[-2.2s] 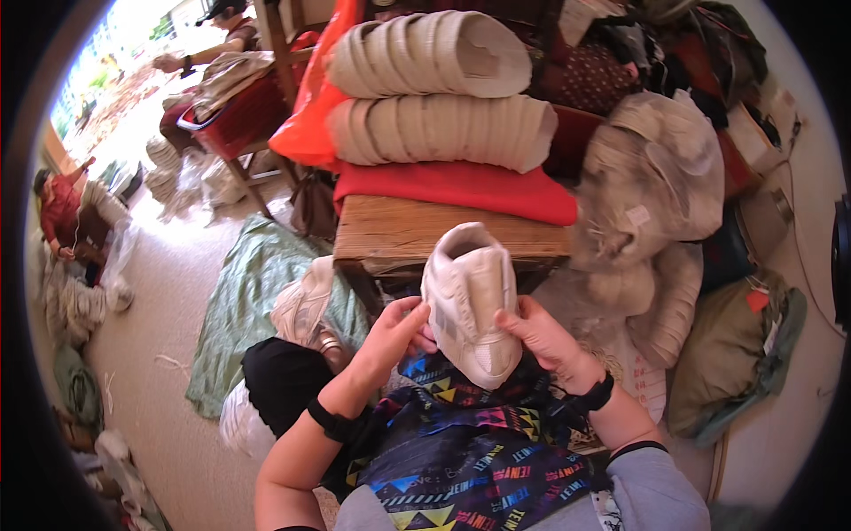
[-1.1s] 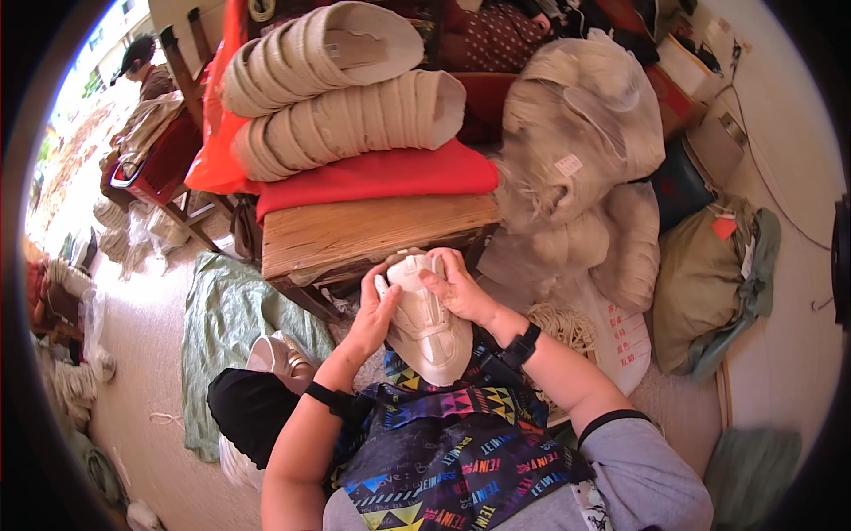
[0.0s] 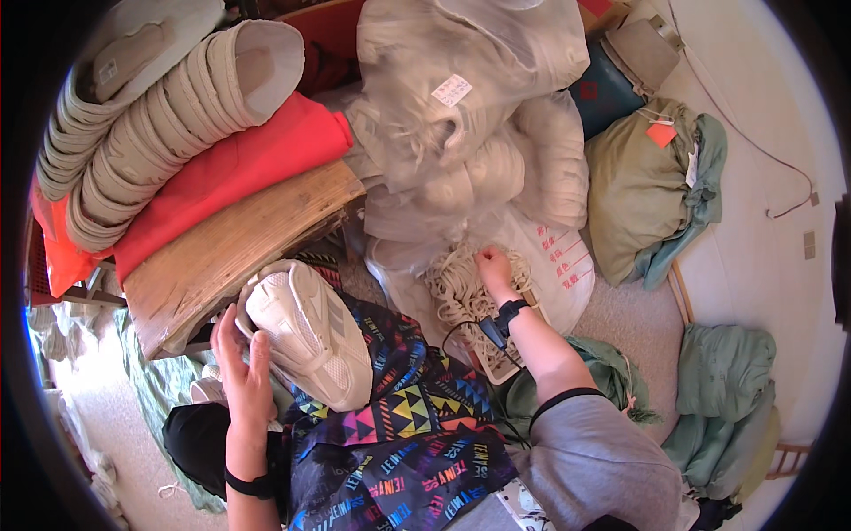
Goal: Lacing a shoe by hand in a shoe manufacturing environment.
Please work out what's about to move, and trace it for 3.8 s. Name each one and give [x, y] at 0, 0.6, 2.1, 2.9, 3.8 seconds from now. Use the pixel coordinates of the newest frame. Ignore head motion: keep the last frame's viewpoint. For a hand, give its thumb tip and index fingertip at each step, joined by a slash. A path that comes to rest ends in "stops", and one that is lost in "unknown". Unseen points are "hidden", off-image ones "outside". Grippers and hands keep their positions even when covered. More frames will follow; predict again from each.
white flat shoelace: hidden [359, 307] [326, 347] [329, 343] [317, 354]
left hand: [255, 337]/[235, 305] [283, 393]/[299, 410] [322, 378]/[317, 350] [322, 373]/[322, 346] [318, 388]/[295, 352]
right hand: [475, 257]/[478, 257] [424, 248]/[428, 243] [333, 337]/[339, 326] [335, 333]/[346, 328] [328, 344]/[334, 333]

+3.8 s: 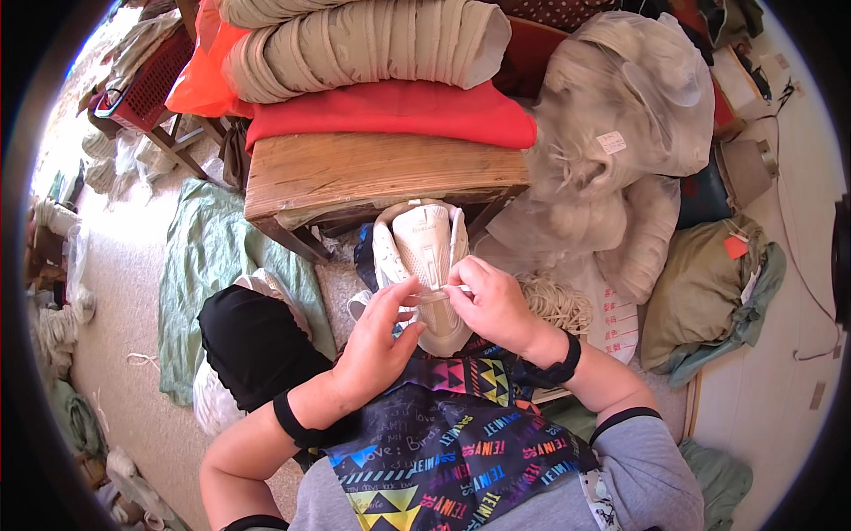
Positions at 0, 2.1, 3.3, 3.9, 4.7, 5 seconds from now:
white sneaker upper: [425, 272] [426, 277] [426, 277] [430, 279] [437, 280] [441, 281]
white flat shoelace: [433, 293] [404, 297] [325, 310] [303, 294] [306, 290] [311, 289]
left hand: [417, 323]/[418, 282] [230, 259]/[237, 244] [407, 306]/[402, 302] [405, 305]/[406, 288] [429, 261]/[421, 262] [437, 277]/[437, 268]
right hand: [447, 290]/[456, 283] [569, 285]/[565, 282] [455, 293]/[467, 293] [458, 295]/[461, 283] [471, 295]/[461, 273] [463, 297]/[461, 272]

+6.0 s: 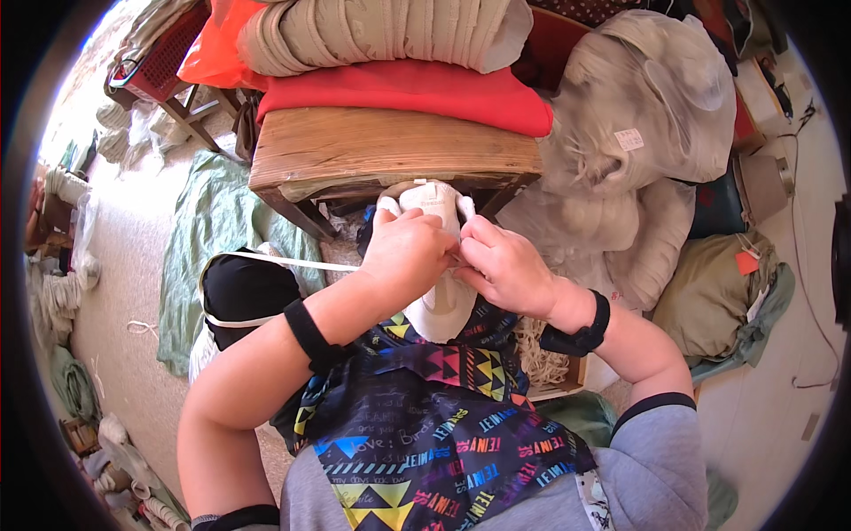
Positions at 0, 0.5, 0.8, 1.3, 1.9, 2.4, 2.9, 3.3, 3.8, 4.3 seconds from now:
white sneaker upper: [439, 265] [437, 264] [434, 263] [433, 265] [434, 261] [429, 245] [429, 245] [426, 260] stops
white flat shoelace: [303, 263] [300, 260] [298, 265] [297, 266] [302, 267] [414, 186] [542, 191] [410, 198] [398, 213] [401, 214]
left hand: [445, 260]/[446, 258] [442, 243]/[444, 236] [432, 242]/[442, 226] [424, 244]/[423, 216] [429, 261]/[417, 231] [391, 230]/[402, 218] [477, 272]/[486, 305] [394, 286]/[381, 281] [400, 270]/[402, 281] [392, 265]/[394, 276]
right hand: [466, 276]/[470, 257] [455, 263]/[463, 254] [454, 250]/[461, 257] [445, 228]/[443, 239] [445, 245]/[444, 231] [466, 83]/[448, 70] unknown

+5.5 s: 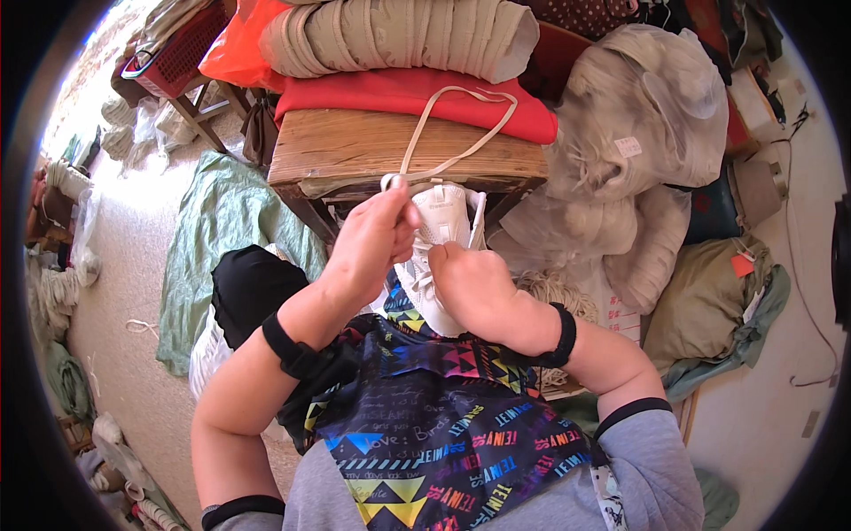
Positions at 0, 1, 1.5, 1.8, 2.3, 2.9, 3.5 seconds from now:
white flat shoelace: [412, 175] [458, 197] [417, 212] [397, 189] [404, 193] [370, 209] [330, 221]
left hand: [400, 184]/[406, 223] [439, 36]/[441, 109] [413, 113]/[442, 164] [340, 142]/[364, 176] [360, 153]/[382, 190] [289, 159]/[308, 184] [225, 169]/[243, 186]
right hand: [441, 272]/[446, 267] [443, 286]/[451, 276] [460, 272]/[468, 266] [473, 278]/[478, 270] [464, 272]/[472, 264] [457, 276]/[471, 263] [457, 272]/[463, 258]

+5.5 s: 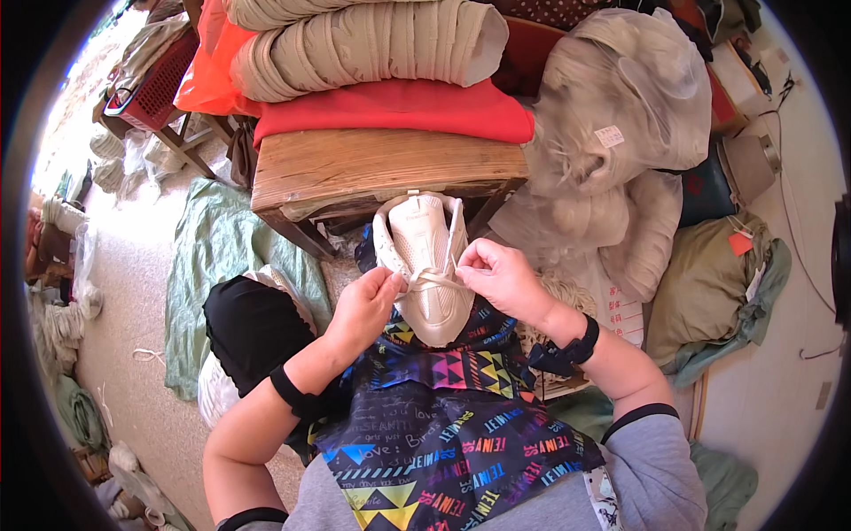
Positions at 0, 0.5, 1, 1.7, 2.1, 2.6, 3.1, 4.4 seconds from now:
white flat shoelace: [431, 277] [432, 277] [431, 273] [433, 271] [426, 272] [422, 269] [515, 217] [387, 240]
left hand: [398, 276]/[403, 290] [403, 280]/[408, 299] [395, 281]/[398, 259] [416, 254]/[408, 262] [414, 217]/[420, 227] [404, 226]/[391, 196] [485, 317]/[481, 341] [405, 266]/[402, 280]
right hand: [461, 269]/[465, 268] [465, 268]/[474, 266] [462, 259]/[453, 246] [439, 252]/[449, 252] [452, 218]/[448, 239] [415, 225]/[405, 224] unknown

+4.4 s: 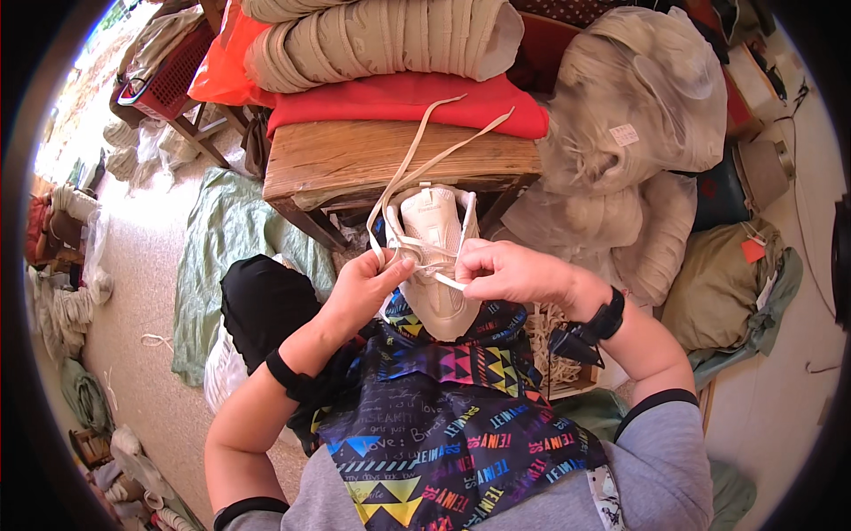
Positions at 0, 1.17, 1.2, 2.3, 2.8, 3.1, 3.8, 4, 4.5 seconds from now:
white flat shoelace: [396, 232] [396, 241] [402, 245] [438, 256] [434, 257] [435, 259] [438, 263] stops
left hand: [413, 259]/[410, 274] [359, 222]/[377, 265] [352, 215]/[367, 263] [170, 244]/[173, 234] [128, 272]/[134, 260] [329, 213]/[345, 214] [398, 253]/[405, 265] [406, 268]/[412, 284] [410, 258]/[406, 277]
right hand: [465, 295]/[471, 289] [487, 241]/[485, 240] [481, 255]/[479, 248] [602, 155]/[594, 151] [706, 214]/[704, 214] [520, 212]/[516, 207] [470, 251]/[475, 251] [471, 251]/[477, 249] [469, 230]/[465, 223]

